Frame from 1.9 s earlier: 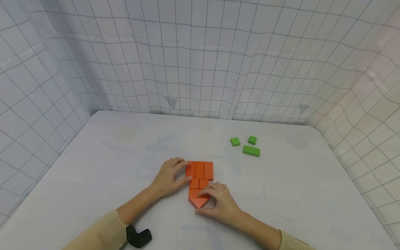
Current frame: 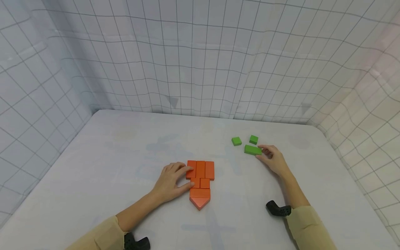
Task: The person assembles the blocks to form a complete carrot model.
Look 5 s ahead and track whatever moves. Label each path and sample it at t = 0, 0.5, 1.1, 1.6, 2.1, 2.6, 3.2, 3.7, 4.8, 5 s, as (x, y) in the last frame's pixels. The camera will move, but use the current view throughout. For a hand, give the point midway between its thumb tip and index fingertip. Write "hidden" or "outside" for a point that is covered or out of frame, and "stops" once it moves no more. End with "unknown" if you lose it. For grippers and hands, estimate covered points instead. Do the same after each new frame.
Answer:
long green rectangular block: (253, 150) (251, 147) (216, 148) (203, 153) (202, 154) (201, 155) stops
right hand: (251, 151) (249, 149) (215, 149) (201, 154) (200, 154) (200, 154) (200, 156) (209, 144) (250, 140) (250, 140)

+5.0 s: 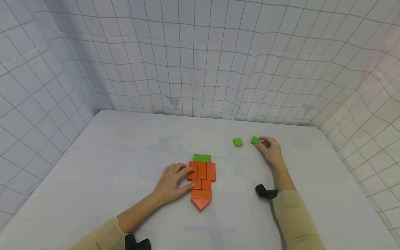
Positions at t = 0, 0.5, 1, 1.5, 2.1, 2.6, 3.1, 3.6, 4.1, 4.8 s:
small green square block: (255, 140) (247, 135) (224, 142) (215, 151) stops
small green square block: (238, 142) (238, 142) (238, 142) (238, 142) (238, 142) (238, 142) (238, 142) (238, 142) (236, 141) (203, 143)
right hand: (252, 141) (242, 136) (220, 143) (211, 151) (210, 152) (209, 153) (224, 137) (233, 140) (231, 140) (199, 142)

